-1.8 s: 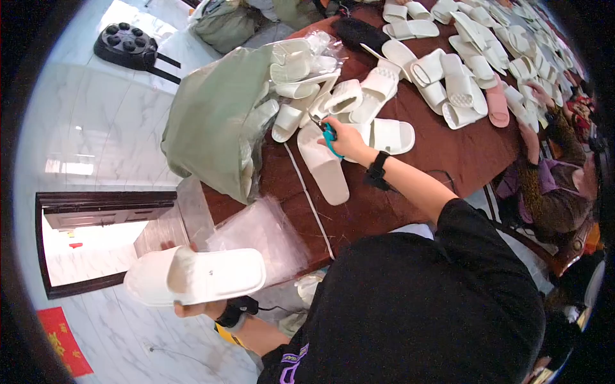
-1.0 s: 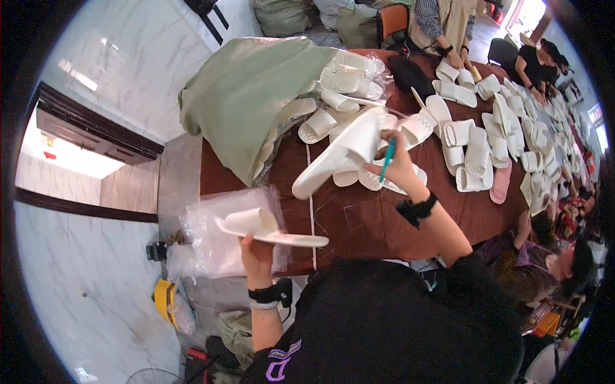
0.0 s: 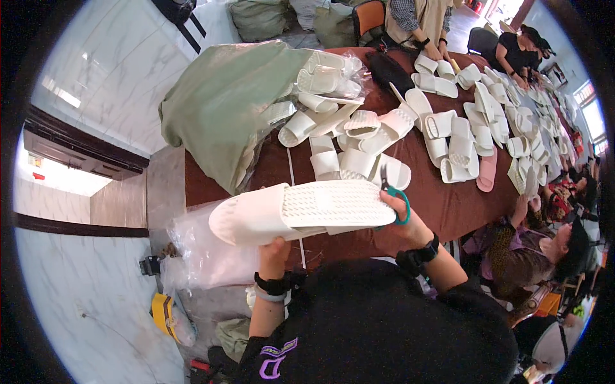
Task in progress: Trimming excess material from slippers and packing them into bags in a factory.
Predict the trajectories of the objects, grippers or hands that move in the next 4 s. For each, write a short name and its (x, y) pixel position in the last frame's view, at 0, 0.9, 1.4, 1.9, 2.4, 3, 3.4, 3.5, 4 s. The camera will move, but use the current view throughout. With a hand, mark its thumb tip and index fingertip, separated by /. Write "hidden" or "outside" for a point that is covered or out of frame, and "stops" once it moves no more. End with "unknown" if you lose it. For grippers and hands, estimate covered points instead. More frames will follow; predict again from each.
teal-handled scissors: (394, 197) (462, 158) (403, 172) (422, 211) (381, 238) (331, 217) (335, 212) (334, 213) (384, 187)
white slipper: (274, 217) (468, 125) (464, 115) stops
white slipper: (332, 204) (470, 115) (463, 107) stops
white slipper: (388, 131) (388, 131) (388, 131) (369, 187) (315, 197) (286, 211) (246, 218) (251, 223) (231, 226)
white slipper: (386, 173) (386, 173) (386, 173) (386, 173) (386, 173) (386, 173) (333, 220) (334, 221) (364, 196)
left hand: (274, 238)/(263, 200) (307, 235)/(291, 207) (309, 219)/(300, 200) (356, 225)/(357, 211) (306, 215)/(293, 204) (276, 231)/(263, 223) (239, 250)/(230, 237) (242, 255)/(231, 238) (214, 253)/(209, 247)
right hand: (385, 198)/(376, 186) (461, 147)/(457, 141) (398, 174)/(405, 164) (409, 207)/(416, 201) (373, 237)/(365, 236) (325, 208)/(317, 230) (328, 223)/(333, 207) (329, 222)/(332, 206) (372, 194)/(361, 189)

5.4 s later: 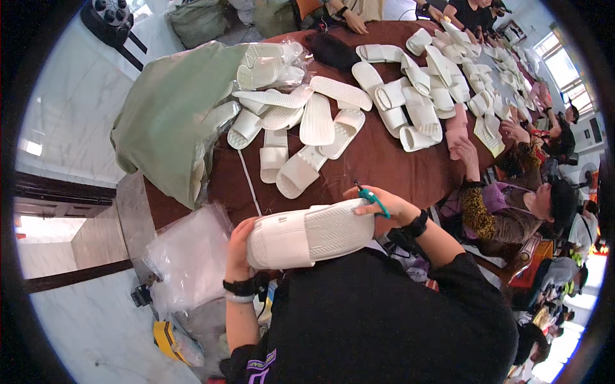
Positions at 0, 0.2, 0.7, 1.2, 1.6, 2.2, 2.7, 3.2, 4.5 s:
teal-handled scissors: (369, 198) (396, 187) (419, 152) (319, 219) (349, 168) (378, 191) (347, 210) (360, 192) (381, 213)
white slipper: (288, 240) (310, 205) (412, 89) stops
white slipper: (332, 230) (351, 202) (415, 83) stops
bunch of thin clear plastic strands: hidden hidden (312, 213) (312, 213) (312, 213) (312, 213) (312, 213) (312, 213) (372, 191)
left hand: (249, 221)/(263, 217) (253, 205)/(262, 203) (268, 210)/(236, 208) (295, 238)/(293, 227) (259, 217)/(239, 201) (281, 239)/(284, 227) (290, 240)/(262, 224) (280, 215)/(256, 202) (340, 208)/(327, 188)
right hand: (359, 204)/(349, 194) (382, 189)/(375, 183) (409, 146)/(406, 141) (321, 224)/(319, 212) (348, 175)/(350, 165) (369, 193)/(378, 185) (344, 214)/(354, 205) (351, 190)/(357, 186) (374, 210)/(375, 205)

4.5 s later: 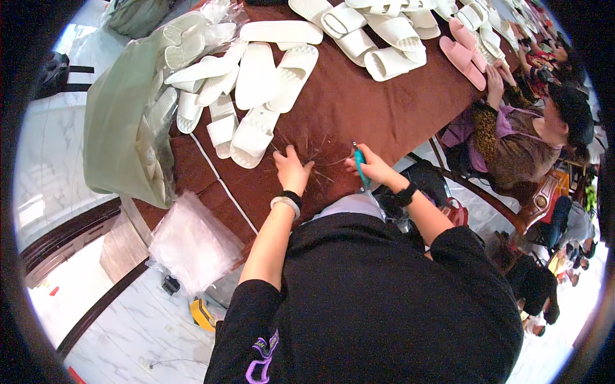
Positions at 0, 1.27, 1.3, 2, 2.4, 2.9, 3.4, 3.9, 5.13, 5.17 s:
teal-handled scissors: (359, 162) (372, 154) (373, 153) (372, 151) (349, 149) (347, 150) (351, 151) (349, 154) (288, 163) (287, 163)
bunch of thin clear plastic strands: (311, 161) (293, 173) (292, 174) (257, 204) (191, 247) (209, 225) (241, 211) (247, 202) (241, 317) (244, 316)
left hand: (312, 163)/(291, 145) (292, 194)/(319, 153) (292, 191)/(318, 151) (273, 198)/(270, 194) (229, 222)/(228, 221) (240, 205)/(237, 202) (276, 191)/(269, 180) (297, 181)/(270, 178) (264, 303)/(266, 303) (266, 300)/(268, 300)
right hand: (349, 161)/(351, 152) (359, 150)/(361, 145) (362, 150)/(364, 146) (361, 151)/(365, 146) (337, 151)/(341, 145) (334, 153)/(338, 147) (339, 154)/(343, 148) (338, 157)/(342, 149) (281, 171)/(275, 160) (282, 170)/(276, 160)

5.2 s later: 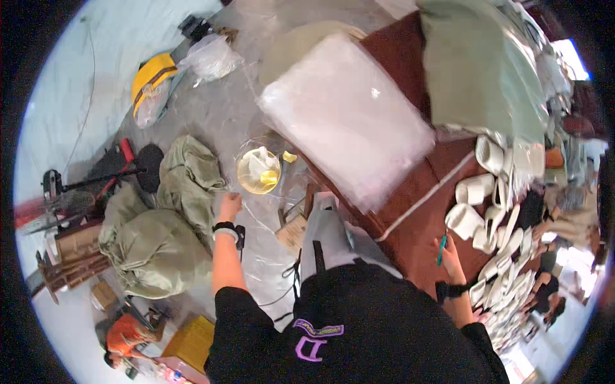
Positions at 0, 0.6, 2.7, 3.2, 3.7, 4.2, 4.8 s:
teal-handled scissors: (443, 245) (455, 245) (464, 294) (473, 235) (503, 301) (500, 308) (435, 275)
white slipper: (500, 223) (500, 223) (500, 223) (500, 223) (522, 272) (460, 261) (395, 226)
white slipper: (509, 201) (509, 201) (509, 201) (509, 201) (515, 236) (518, 280) (405, 211)
bunch of thin clear plastic strands: (235, 188) (254, 166) hidden hidden hidden hidden hidden
left hand: (241, 193)/(241, 195) (256, 174)/(253, 173) unknown
right hand: (438, 240)/(441, 230) (449, 241)/(450, 234) (470, 291)/(466, 279) (481, 228)/(480, 226) (507, 293)/(505, 293) (507, 301)/(508, 293) (437, 277)/(434, 261)

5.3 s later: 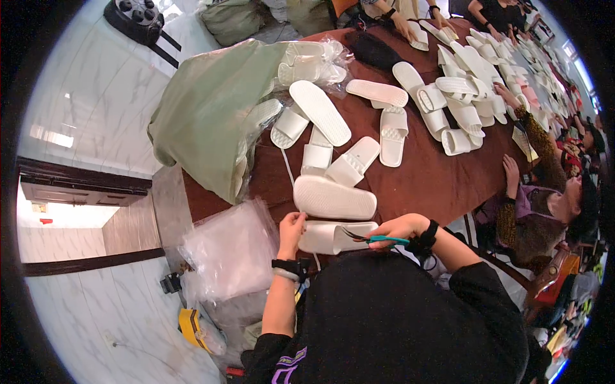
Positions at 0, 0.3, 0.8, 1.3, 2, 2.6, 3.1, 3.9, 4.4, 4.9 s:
teal-handled scissors: (377, 239) (362, 234) (334, 235) (325, 233) (328, 226) (330, 218) (297, 211) (323, 188) (436, 184) (420, 205)
white slipper: (333, 237) (333, 237) (333, 237) (333, 237) (333, 237) (333, 237) (333, 237) (285, 265) (331, 243) (355, 218)
white slipper: (334, 198) (334, 198) (334, 198) (334, 198) (334, 198) (334, 198) (334, 198) (299, 217) (388, 204) (388, 202)
left hand: (304, 213)/(305, 216) (297, 220)/(295, 215) (292, 242)/(285, 236) (290, 247)/(284, 243) (258, 261)/(252, 257) (247, 328)/(248, 326) (259, 318)/(258, 318) (302, 260)/(288, 259) (307, 252)/(308, 249) (300, 227)/(303, 221)
right hand: (370, 247)/(369, 251) (352, 241)/(347, 241) (323, 241)/(325, 248) (317, 245)/(320, 251) (318, 228)/(319, 239) (325, 231)/(326, 221) (292, 223)/(288, 204) (325, 189)/(317, 176) (425, 182)/(429, 176) (409, 209)/(411, 195)

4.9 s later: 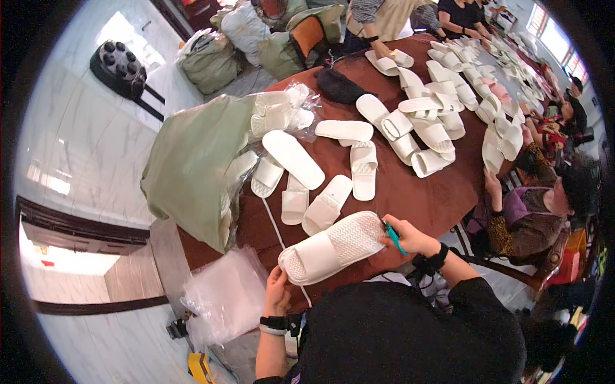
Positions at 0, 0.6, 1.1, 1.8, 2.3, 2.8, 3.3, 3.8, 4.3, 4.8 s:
teal-handled scissors: (392, 234) (426, 218) (418, 230) (422, 224) (459, 155) (422, 183) (404, 206) (354, 261) (335, 273) (329, 231)
white slipper: (315, 259) (315, 259) (308, 258) (342, 236) (431, 109) stops
white slipper: (352, 239) (355, 237) (353, 243) (381, 226) (429, 105) stops
white slipper: (363, 170) (363, 170) (363, 170) (363, 170) (363, 170) (364, 157) (331, 204) (287, 251) (264, 267) (238, 270)
white slipper: (344, 131) (344, 131) (344, 131) (344, 131) (344, 131) (344, 131) (362, 198) (326, 269) (302, 265) (317, 254)
left hand: (285, 268)/(288, 262) (277, 268)/(280, 261) (274, 269)/(278, 261) (307, 246)/(312, 241) (351, 172)/(354, 175) (359, 158)/(359, 158) (322, 200)/(323, 198) (279, 263)/(279, 256) (247, 277)/(252, 272) (226, 279)/(226, 277)
right hand: (382, 240)/(383, 226) (411, 231)/(414, 218) (401, 248)/(403, 230) (409, 224)/(403, 214) (460, 144)/(452, 142) (416, 184)/(414, 177) (406, 203)/(391, 214) (352, 252)/(347, 279) (329, 268)/(329, 294) (324, 242)/(327, 224)

